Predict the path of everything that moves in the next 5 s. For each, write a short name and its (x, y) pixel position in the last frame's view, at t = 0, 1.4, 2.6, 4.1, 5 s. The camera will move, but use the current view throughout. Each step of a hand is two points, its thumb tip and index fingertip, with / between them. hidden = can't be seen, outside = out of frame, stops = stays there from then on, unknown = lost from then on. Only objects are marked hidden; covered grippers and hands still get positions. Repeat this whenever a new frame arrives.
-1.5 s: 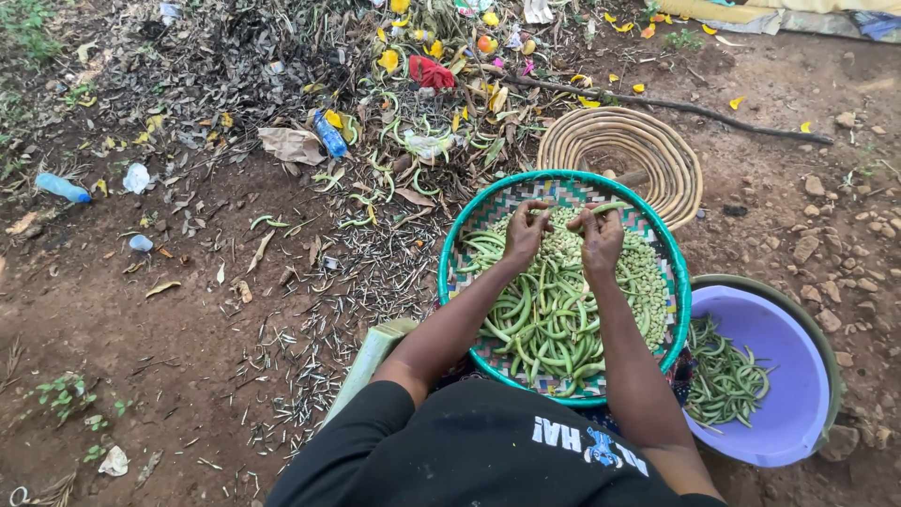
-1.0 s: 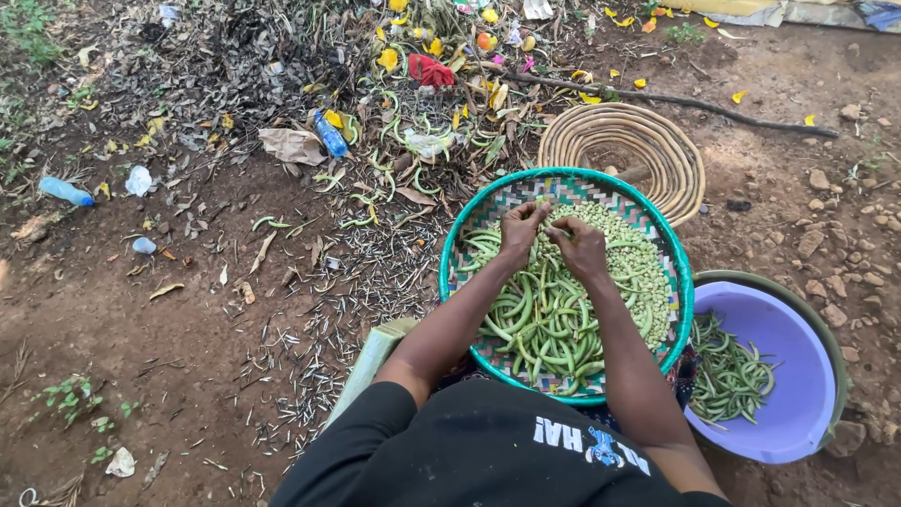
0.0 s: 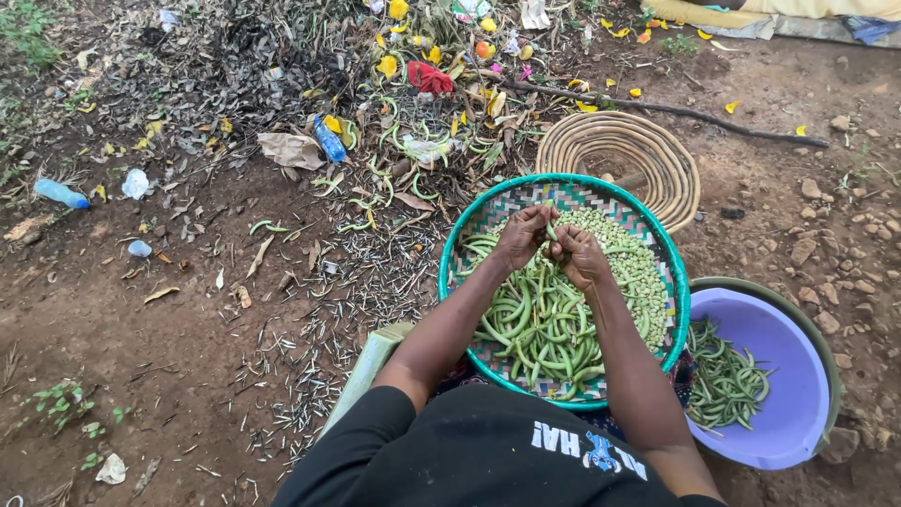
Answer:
green bean pod: hidden hidden (541, 202) (545, 220) (546, 209)
left hand: (548, 206)/(554, 213) (567, 227)/(559, 226) (540, 208)/(547, 206) (548, 204)/(542, 218) (560, 206)/(550, 225)
right hand: (558, 224)/(556, 234) (570, 226)/(564, 233) (676, 144)/(689, 124) (551, 226)/(547, 226) (556, 221)/(555, 225)

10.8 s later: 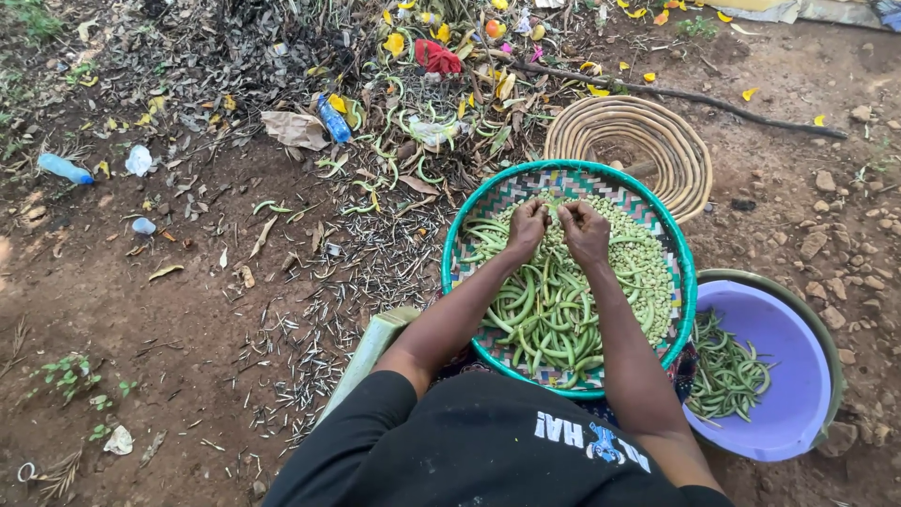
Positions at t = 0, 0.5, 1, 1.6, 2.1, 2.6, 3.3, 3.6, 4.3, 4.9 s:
green bean pod: (555, 207) (655, 191) hidden hidden hidden hidden hidden hidden hidden hidden
bunch of green bean pods: hidden hidden hidden hidden hidden hidden hidden (519, 294) (540, 256) (551, 242)
left hand: (542, 205)/(553, 208) (532, 190)/(541, 213) (529, 190)/(544, 201) (499, 191)/(526, 193) (495, 189)/(521, 192) (496, 190)/(519, 194) (495, 187)/(518, 192) (508, 180)/(522, 187) (513, 176)/(522, 180) (538, 181)/(541, 185)
right hand: (563, 206)/(560, 210) (668, 197)/(664, 190) unknown

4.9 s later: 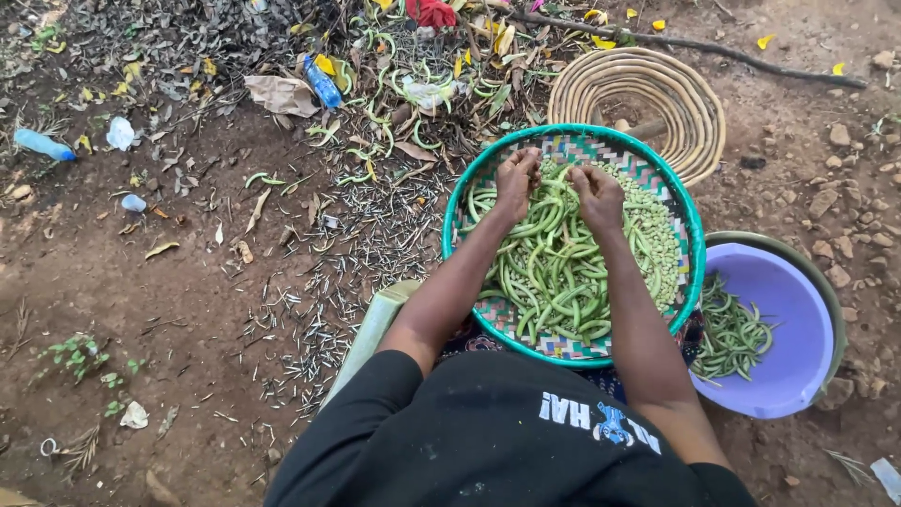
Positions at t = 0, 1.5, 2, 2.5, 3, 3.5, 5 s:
left hand: (532, 149)/(536, 153) (553, 157)/(560, 173) (567, 167)/(561, 180) (562, 177)/(562, 176) (560, 162)/(555, 181) (565, 167)/(552, 184) (565, 182)/(562, 186)
right hand: (574, 170)/(571, 166) (564, 181)/(557, 192) (565, 182)/(561, 194) (566, 173)/(564, 187) (564, 176)/(566, 181) (557, 187)/(563, 191) (575, 181)/(566, 175)

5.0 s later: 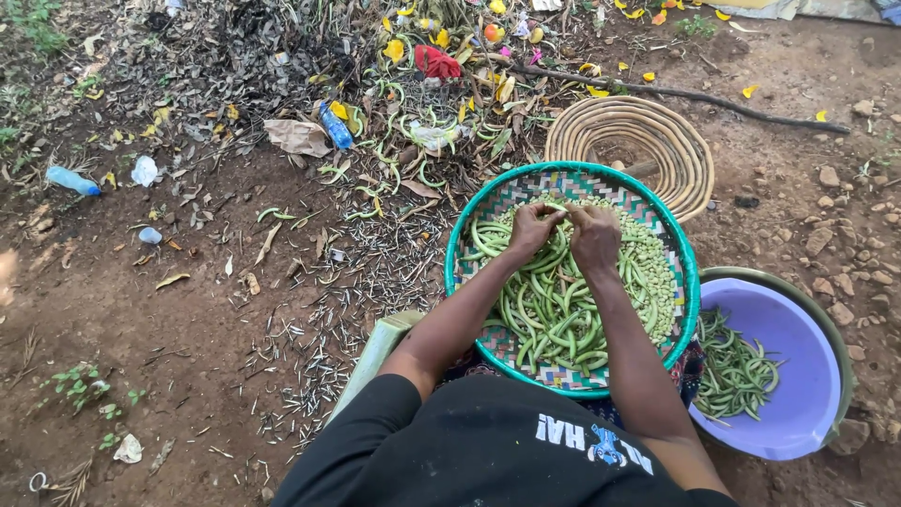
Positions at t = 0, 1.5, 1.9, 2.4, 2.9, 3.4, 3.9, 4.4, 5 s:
green bean pod: (558, 207) (572, 209) (576, 216) (569, 206) hidden hidden hidden hidden hidden
green bean pod: hidden hidden hidden hidden (571, 191) (567, 197) (557, 199) stops
left hand: (565, 213)/(562, 217) (565, 201)/(562, 210) (578, 213)/(574, 212) (559, 208)/(563, 210) (551, 209)/(559, 209) (553, 191)/(562, 194) (558, 197)/(561, 201) (560, 197)/(561, 211) (563, 211)/(563, 208)
right hand: (574, 212)/(566, 206) (574, 211)/(574, 217) (578, 215)/(582, 222) (581, 208)/(581, 199) (546, 216)/(556, 196) (587, 200)/(572, 201) (573, 206)/(568, 209) stops

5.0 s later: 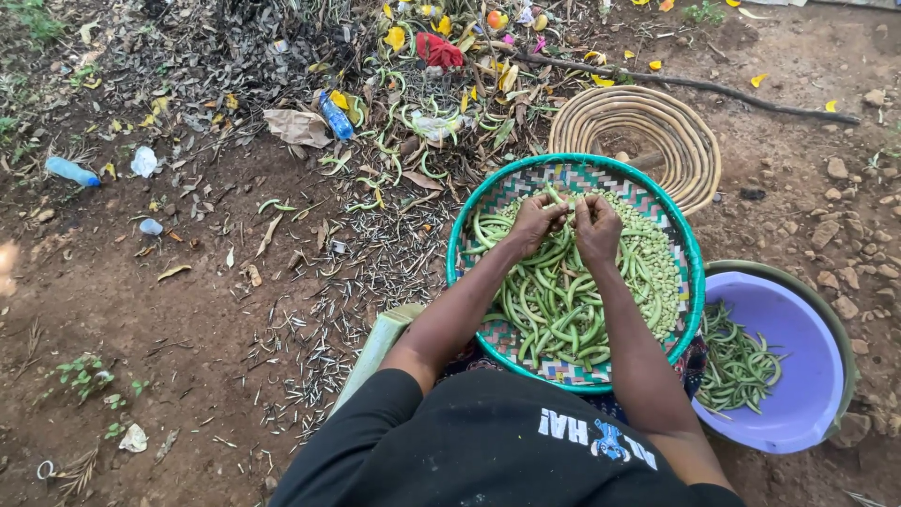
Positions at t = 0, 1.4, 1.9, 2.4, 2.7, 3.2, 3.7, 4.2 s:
green bean pod: (560, 200) (569, 200) (571, 206) (571, 210) (572, 202) (572, 203) (575, 203) (660, 200)
left hand: (566, 204)/(566, 201) (567, 193)/(559, 208) (569, 206)/(569, 209) (570, 215)/(573, 228) (567, 197)/(568, 208) (564, 195)/(566, 202) (570, 201)/(559, 211) (545, 197)/(552, 192)
right hand: (581, 198)/(576, 208) (570, 205)/(572, 208) (576, 207)/(578, 207) (574, 202)/(575, 206) (575, 202)/(578, 206) (572, 207)/(571, 212) (579, 202)/(573, 205) (646, 197)/(668, 183)

